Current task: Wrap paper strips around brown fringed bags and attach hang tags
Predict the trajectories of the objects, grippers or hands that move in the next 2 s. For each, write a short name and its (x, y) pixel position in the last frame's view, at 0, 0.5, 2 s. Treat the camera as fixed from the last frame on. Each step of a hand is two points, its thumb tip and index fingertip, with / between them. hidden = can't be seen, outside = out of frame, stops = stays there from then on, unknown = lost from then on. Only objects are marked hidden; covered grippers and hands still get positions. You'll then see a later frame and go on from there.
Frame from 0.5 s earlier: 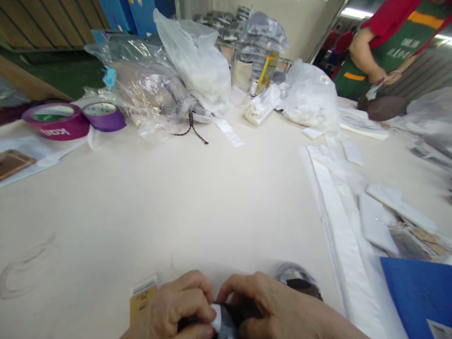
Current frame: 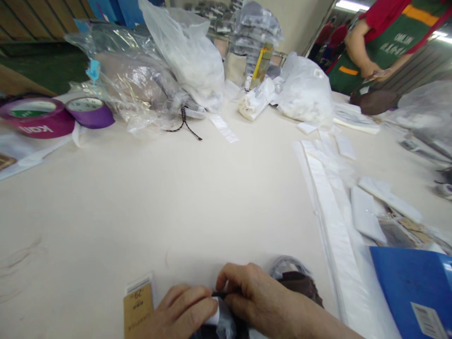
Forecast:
brown fringed bag: (227, 322) (234, 331) outside
right hand: (237, 302)/(217, 299) (238, 300)/(219, 289) outside/(255, 297)

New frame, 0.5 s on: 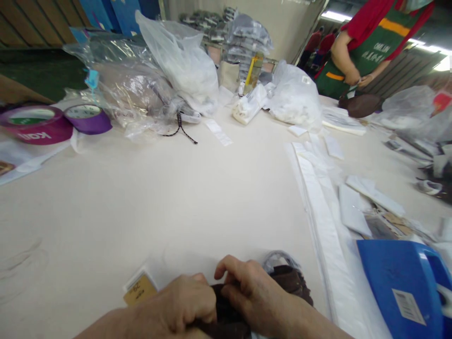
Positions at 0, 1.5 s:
brown fringed bag: (227, 318) outside
left hand: (210, 338)/outside (240, 305)/(247, 299)
right hand: (232, 291)/(214, 283) (254, 335)/(247, 287)

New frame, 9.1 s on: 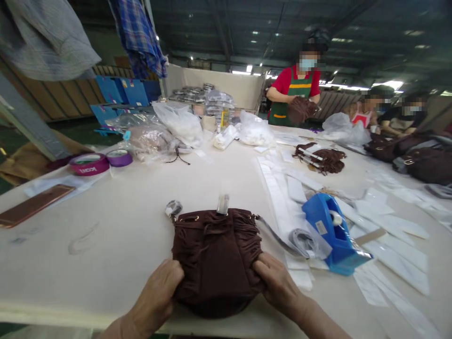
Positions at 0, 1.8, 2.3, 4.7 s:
brown fringed bag: (215, 262) (212, 254) (212, 250) hidden
left hand: (174, 277)/(181, 286) (164, 230)/(159, 233) (230, 272)/(238, 248) unknown
right hand: (259, 271)/(257, 281) (250, 271)/(253, 278) (281, 274)/(271, 274) unknown

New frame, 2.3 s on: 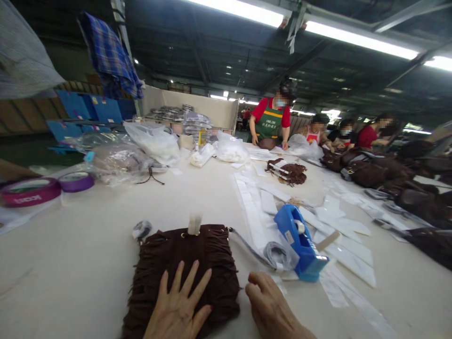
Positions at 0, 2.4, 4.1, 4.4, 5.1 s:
brown fringed bag: (184, 278) hidden hidden hidden (220, 209)
thin white paper strip: hidden hidden (223, 203) (210, 210) (208, 207)

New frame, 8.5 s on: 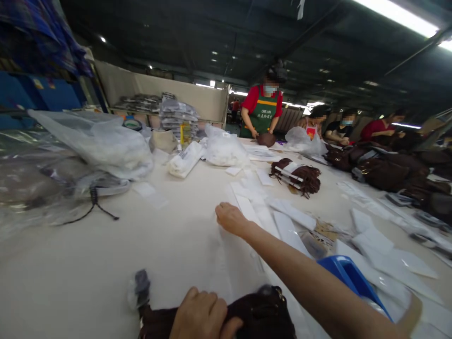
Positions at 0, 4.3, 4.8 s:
brown fringed bag: hidden (207, 302) outside
thin white paper strip: (237, 259) (203, 277) (203, 277)
right hand: (220, 217)/(218, 217) (413, 266)/(407, 261) unknown

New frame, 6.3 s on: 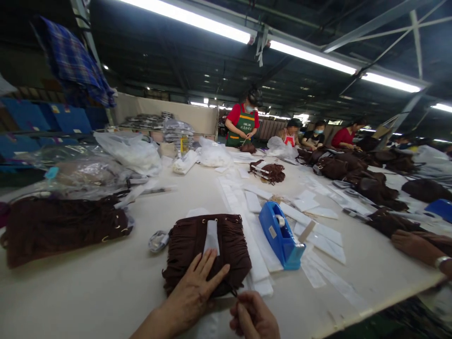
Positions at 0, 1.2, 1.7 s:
thin white paper strip: (198, 213) (198, 212) (211, 198)
right hand: (235, 296)/(233, 298) (210, 213)/(207, 207) (214, 194)/(212, 202)

